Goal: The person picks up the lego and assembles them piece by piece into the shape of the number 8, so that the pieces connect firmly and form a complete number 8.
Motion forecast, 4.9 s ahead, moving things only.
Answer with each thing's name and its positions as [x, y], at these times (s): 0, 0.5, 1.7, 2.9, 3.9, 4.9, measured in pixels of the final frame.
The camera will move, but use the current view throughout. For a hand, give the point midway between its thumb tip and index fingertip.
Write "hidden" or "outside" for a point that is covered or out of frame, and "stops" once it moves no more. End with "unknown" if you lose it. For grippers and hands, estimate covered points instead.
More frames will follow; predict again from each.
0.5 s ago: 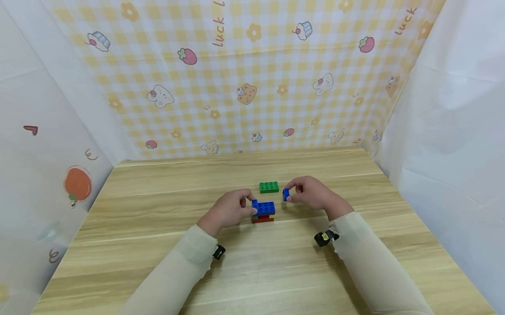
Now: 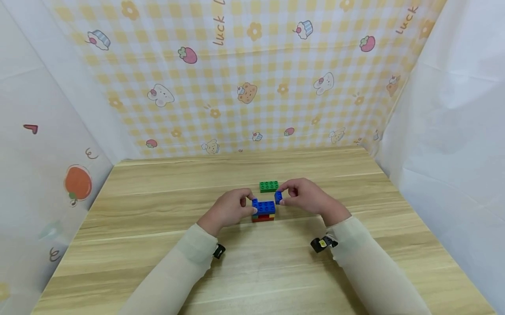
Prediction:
right hand: [276, 199] [270, 204] [269, 206] [273, 190] [273, 184] [272, 185]

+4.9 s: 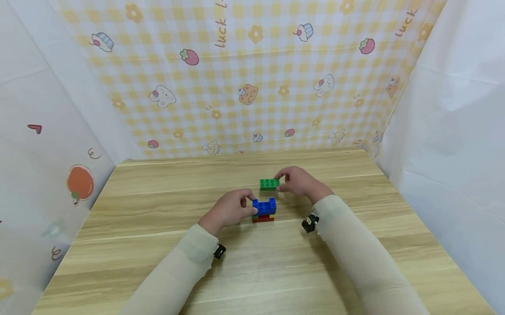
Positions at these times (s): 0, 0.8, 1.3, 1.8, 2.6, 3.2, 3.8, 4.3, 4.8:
long green lego brick: [270, 185] [269, 186] [267, 194] [265, 196] [265, 200] [264, 199] [264, 200] [265, 200] [264, 196]
right hand: [273, 185] [273, 187] [271, 195] [269, 199] [268, 202] [268, 202] [268, 202] [268, 202] [267, 197]

